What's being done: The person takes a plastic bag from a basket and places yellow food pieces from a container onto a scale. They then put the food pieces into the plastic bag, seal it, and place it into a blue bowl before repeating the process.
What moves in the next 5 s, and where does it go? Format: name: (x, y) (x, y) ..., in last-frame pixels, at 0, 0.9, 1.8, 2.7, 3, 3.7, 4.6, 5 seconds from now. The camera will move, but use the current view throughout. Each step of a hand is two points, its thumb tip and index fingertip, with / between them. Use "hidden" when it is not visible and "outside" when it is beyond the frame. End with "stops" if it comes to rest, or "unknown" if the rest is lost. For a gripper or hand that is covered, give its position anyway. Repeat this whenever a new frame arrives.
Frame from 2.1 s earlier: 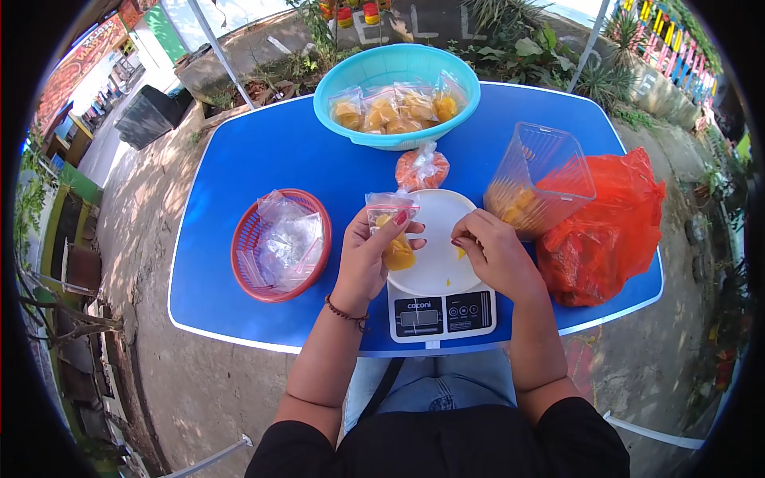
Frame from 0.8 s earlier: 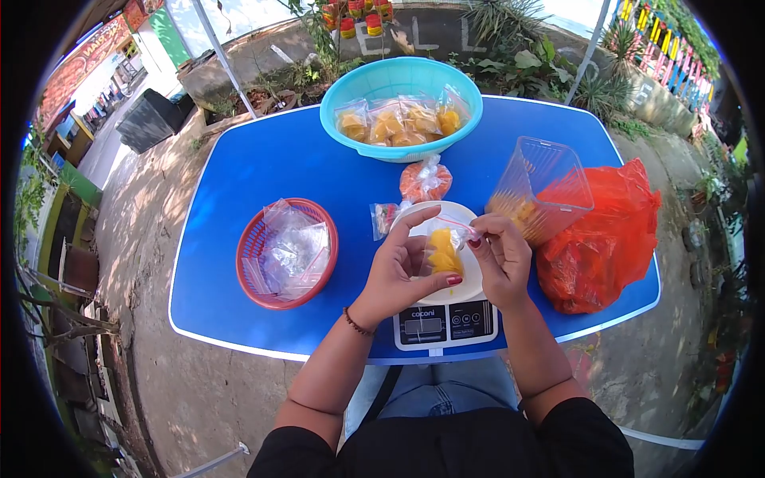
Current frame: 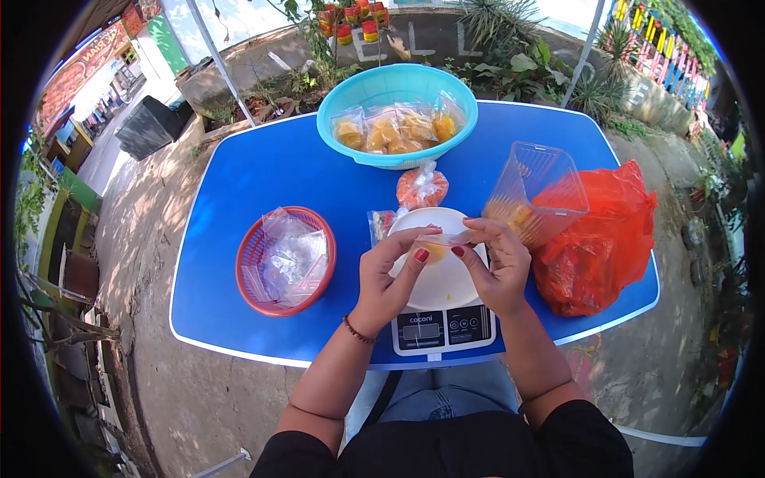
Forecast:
small clear zip bag of yellow food: (438, 245) (441, 266) (435, 228) (400, 126) stops
small clear zip bag: hidden hidden hidden hidden hidden (250, 287) (272, 282) (372, 262)
left hand: (433, 256)/(431, 239) (438, 263)/(439, 258) (430, 255)/(411, 215) (396, 170)/(396, 141) (378, 239)/(377, 214) (235, 293)/(233, 275) (283, 281)/(274, 256) (382, 261)/(383, 245)
right hand: (459, 248)/(467, 223) (452, 269)/(453, 265) (446, 252)/(464, 223) (410, 174)/(412, 137) (397, 235)/(383, 206) (255, 279)/(250, 267) (284, 265)/(275, 265) (404, 257)/(389, 256)

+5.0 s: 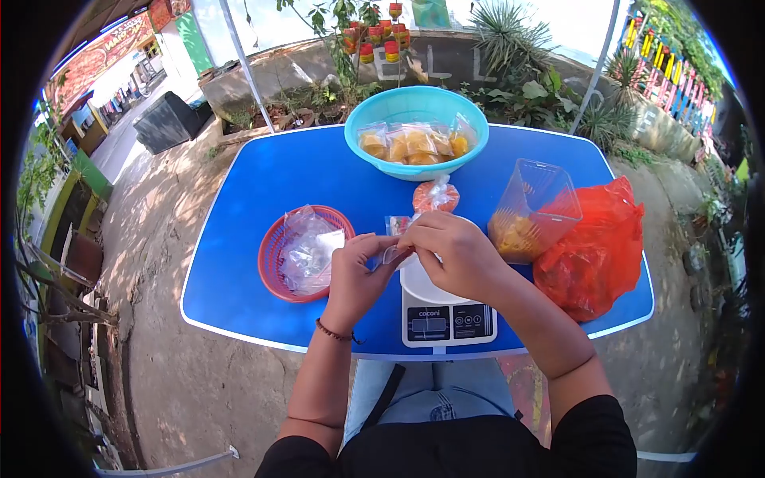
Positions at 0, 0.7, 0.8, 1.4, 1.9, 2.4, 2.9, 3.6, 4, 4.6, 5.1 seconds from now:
small clear zip bag: (392, 252) (534, 180) (542, 177) (550, 181) (549, 183) (550, 184) (549, 183) (447, 173) (395, 219) (411, 232) (406, 223)
handful of yellow food pieces: hidden hidden hidden hidden hidden hidden hidden (546, 157) (444, 245) (442, 254) (440, 254)
left hand: (400, 254)/(402, 240) (525, 186)/(533, 174) (533, 182)/(540, 170) (540, 183)/(544, 179) (538, 185)/(544, 178) (537, 185)/(543, 184) (538, 186)/(544, 182) (462, 166)/(467, 157) (402, 208)/(403, 199) (417, 223)/(423, 214) (410, 220)/(413, 212)
right hand: (421, 247)/(409, 245) (513, 212)/(508, 212) (503, 214)/(500, 213) (502, 210)/(499, 208) (500, 209)/(498, 208) (499, 207)/(498, 205) (496, 204)/(496, 203) (541, 158)/(538, 158) (441, 251)/(444, 244) (459, 249)/(448, 235) (463, 242)/(458, 230)

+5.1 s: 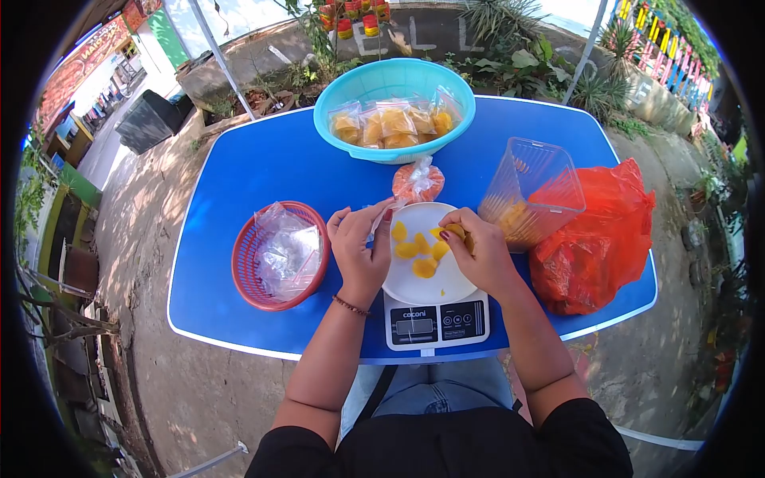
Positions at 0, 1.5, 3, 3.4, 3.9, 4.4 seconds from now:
small clear zip bag: (381, 219) (382, 215) (379, 221) (377, 221) (390, 227) (414, 245)
left hand: (385, 215)/(389, 205) (380, 224)/(385, 202) (383, 222)/(388, 202) (384, 223)/(388, 204) (391, 225)/(392, 214) (412, 248)/(419, 232)
right hand: (448, 234)/(442, 221) (451, 236)/(437, 221) (429, 262)/(427, 248) (435, 263)/(430, 241) (442, 245)/(434, 237) (453, 237)/(444, 235)

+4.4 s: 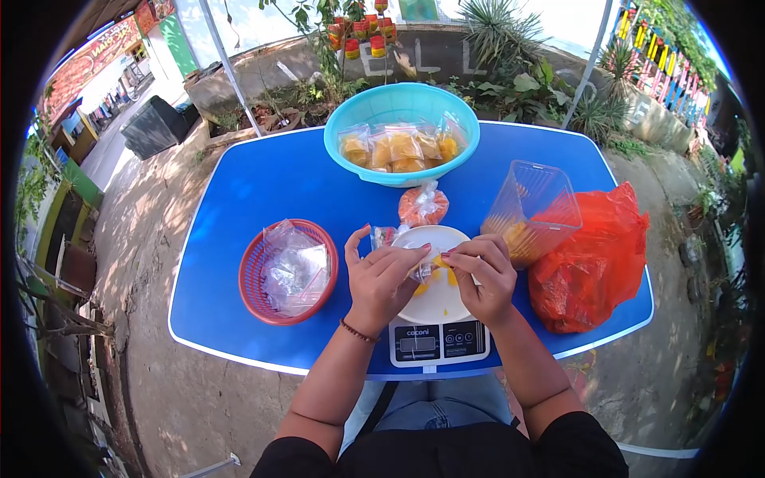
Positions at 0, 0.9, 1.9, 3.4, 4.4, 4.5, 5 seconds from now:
small clear zip bag: (421, 265) (386, 238) (374, 233) (380, 236) (421, 263) (410, 259) (404, 258)
handful of yellow food pieces: (433, 272) (414, 271) (403, 270) (404, 260) (438, 273) (438, 273) (421, 269)
left hand: (418, 269)/(426, 253) (384, 232)/(391, 225) (363, 226)/(376, 225) (374, 229)/(383, 228) (433, 269)/(429, 247) (420, 253)/(416, 235) (408, 246)/(410, 231)
right hand: (458, 258)/(450, 257) (444, 264)/(436, 260) (417, 294)/(410, 275) (427, 286)/(416, 272) (452, 262)/(451, 251) stops

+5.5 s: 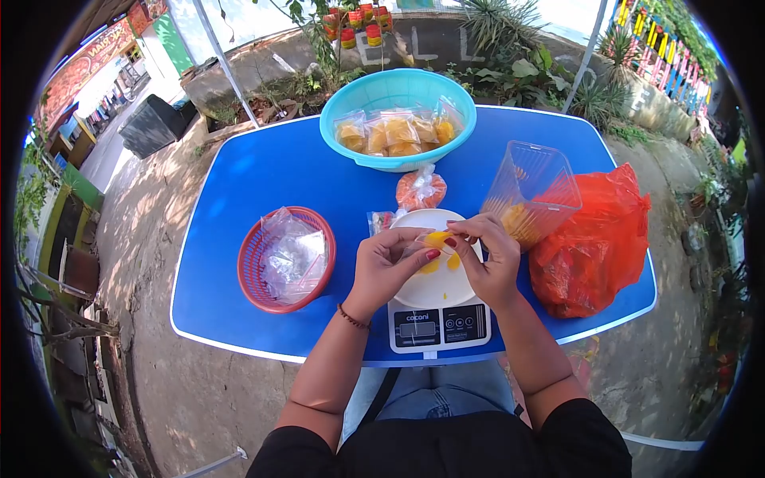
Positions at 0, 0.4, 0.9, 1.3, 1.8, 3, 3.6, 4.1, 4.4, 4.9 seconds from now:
small clear zip bag: (427, 252) (429, 254) (390, 228) (397, 237) (418, 253) (423, 256) (379, 227) (394, 236) (403, 243) (419, 250)
handful of yellow food pieces: (435, 251) (433, 260) (400, 243) (397, 253) (419, 263) (420, 268) (384, 242) (395, 250) (404, 256) (419, 261)
left hand: (432, 255)/(431, 234) (428, 249)/(430, 234) (372, 214)/(392, 203) (380, 220)/(401, 212) (430, 253)/(428, 229) (431, 254)/(431, 230) (360, 213)/(375, 207) (373, 216)/(391, 215) (406, 229)/(406, 217) (422, 243)/(427, 223)
right hand: (452, 239)/(453, 230) (447, 246)/(448, 237) (440, 254)/(437, 243) (435, 252)/(432, 244) (469, 233)/(471, 223) (463, 236)/(469, 228) (430, 256)/(418, 241) (429, 264)/(424, 249) (450, 242)/(444, 231) (460, 236)/(457, 231)

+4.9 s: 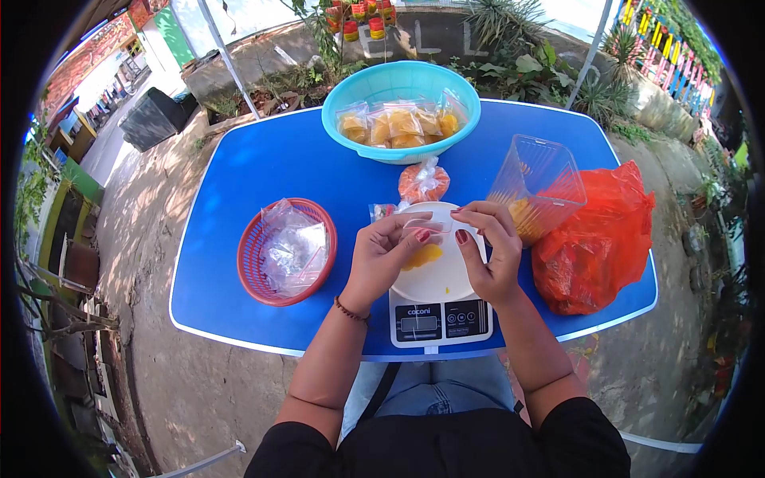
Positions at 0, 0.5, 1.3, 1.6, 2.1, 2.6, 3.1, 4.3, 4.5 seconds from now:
small clear zip bag: (422, 243) (431, 247) (439, 244) (440, 252) (435, 255) (435, 256) (430, 251) (428, 189) (418, 154)
handful of yellow food pieces: (422, 255) (429, 256) (439, 247) (439, 258) (433, 259) (434, 259) (427, 257) (427, 202) (418, 164)
left hand: (426, 236)/(430, 216) (438, 253)/(437, 222) (425, 238)/(424, 232) (430, 243)/(429, 240) (431, 249)/(432, 245) (426, 251)/(427, 247) (419, 238)/(420, 236) (415, 224)/(410, 205) (404, 186)/(399, 161)
right hand: (464, 230)/(461, 224) (455, 233)/(458, 232) (458, 247)/(460, 244) (455, 252)/(458, 248) (448, 254)/(454, 251) (452, 257)/(456, 254) (448, 240)/(463, 246) (446, 220)/(446, 208) (432, 187)/(434, 161)

